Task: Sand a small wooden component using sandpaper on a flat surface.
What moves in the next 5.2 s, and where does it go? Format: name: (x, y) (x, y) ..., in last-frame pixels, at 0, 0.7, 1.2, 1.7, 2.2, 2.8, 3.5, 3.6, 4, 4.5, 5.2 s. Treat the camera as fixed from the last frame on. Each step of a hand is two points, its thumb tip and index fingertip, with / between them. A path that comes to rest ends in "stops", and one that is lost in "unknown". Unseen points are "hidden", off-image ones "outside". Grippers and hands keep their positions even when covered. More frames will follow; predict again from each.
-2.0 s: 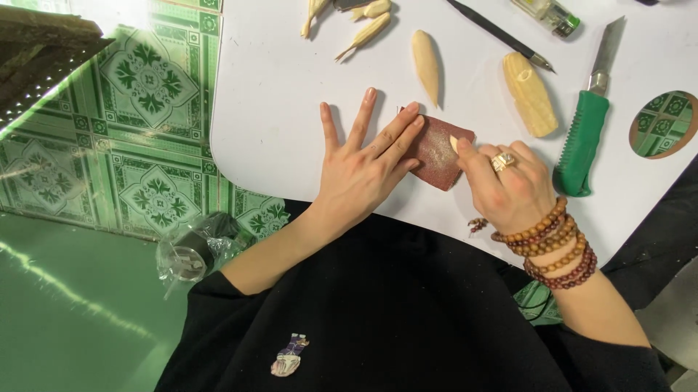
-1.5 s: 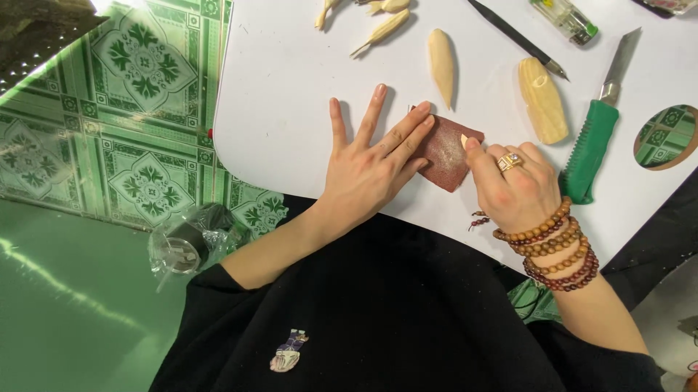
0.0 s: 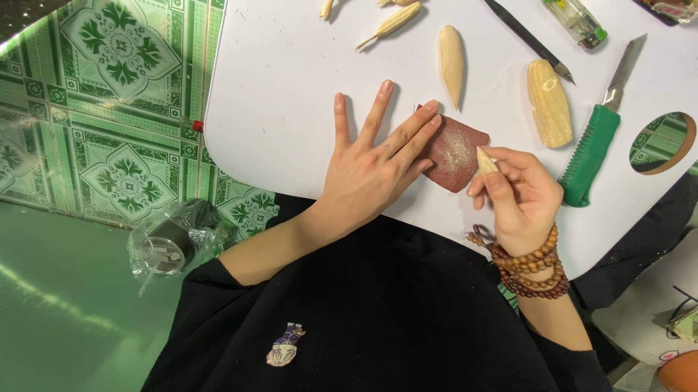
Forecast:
small tapered wooden piece: (486, 163) (461, 139) (463, 142) (466, 145) (468, 148) (487, 175) (502, 183) (497, 181) (482, 152) (463, 141) (467, 155)
right hand: (492, 169)/(485, 151) (469, 144)/(466, 132) (463, 138)/(457, 122) (464, 141)/(457, 121) (467, 161)/(471, 141) (495, 185)/(496, 163) (518, 191)/(502, 169) (512, 187)/(500, 166) (481, 155)/(486, 138) (467, 148)/(468, 130) (475, 166)/(478, 160)

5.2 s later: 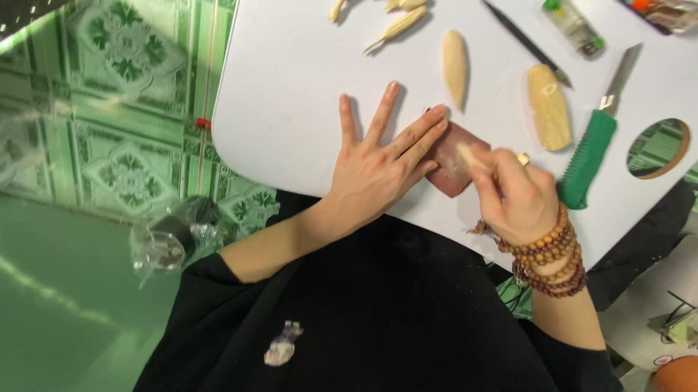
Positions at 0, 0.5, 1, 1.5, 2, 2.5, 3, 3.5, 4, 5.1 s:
reddish-brown sandpaper: (454, 157) (455, 161) (453, 165) (448, 169) (446, 171) (454, 167) (448, 156) (424, 160) (367, 139) outside
small tapered wooden piece: (468, 156) (469, 171) (463, 170) (460, 151) (459, 147) (506, 186) (518, 207) (512, 204) (492, 191) (474, 171)
left hand: (440, 160)/(449, 118) (439, 163)/(451, 121) (434, 166)/(446, 124) (433, 167)/(445, 124) (433, 168)/(445, 128) (434, 167)/(446, 124) (429, 172)/(438, 124) (401, 182)/(421, 131) (346, 165)/(348, 117) outside
right hand: (476, 167)/(478, 161) (473, 179)/(472, 168) (465, 185)/(474, 191) (470, 161)/(466, 162) (468, 155)/(465, 154) (519, 192)/(509, 177) (538, 204)/(512, 190) (530, 197)/(497, 185) (509, 188)/(479, 173) (488, 164)/(462, 157)

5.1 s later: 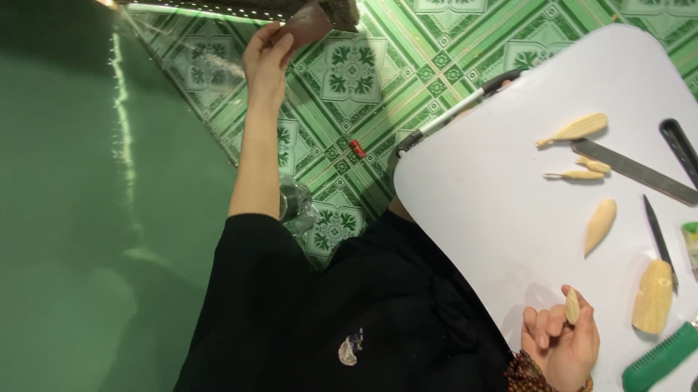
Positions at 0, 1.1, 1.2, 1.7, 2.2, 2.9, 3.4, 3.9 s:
reddish-brown sandpaper: (305, 26) (254, 106) (260, 103) (286, 88) (272, 81) (507, 115) (581, 265) (581, 263)
small tapered wooden piece: (571, 306) (564, 302) (560, 291) (587, 305) (569, 293) (622, 316) (619, 324) (604, 303)
left hand: (288, 39)/(278, 25) (253, 118)/(252, 116) (264, 120)/(264, 118) (274, 103)/(267, 99) (269, 80)/(267, 80) (477, 106)/(489, 95) (558, 246)/(584, 239) (559, 243)/(579, 238)
right hand: (587, 308)/(566, 289) (579, 301)/(558, 293) (566, 291)/(553, 291) (604, 315)/(589, 284) (586, 302)/(564, 279) (640, 326)/(613, 292) (635, 333)/(611, 298) (622, 315)/(601, 283)

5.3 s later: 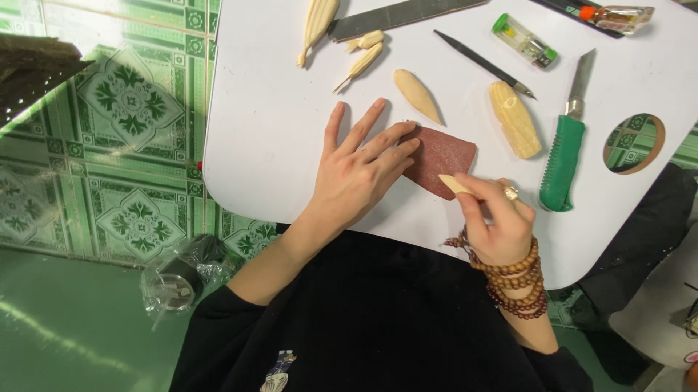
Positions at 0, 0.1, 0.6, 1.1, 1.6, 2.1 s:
small tapered wooden piece: (456, 186) (466, 191) (475, 215) (470, 200) (470, 205) (473, 199)
left hand: (411, 153)/(415, 141) (412, 158)/(419, 145) (457, 226)/(465, 209) (456, 209)/(464, 192) (454, 209)/(462, 191) (451, 201)/(456, 185)
right hand: (461, 192)/(458, 174) (477, 196)/(472, 180) (492, 230)/(478, 192) (478, 220)/(480, 191) (480, 216)/(479, 194) (500, 220)/(503, 189)

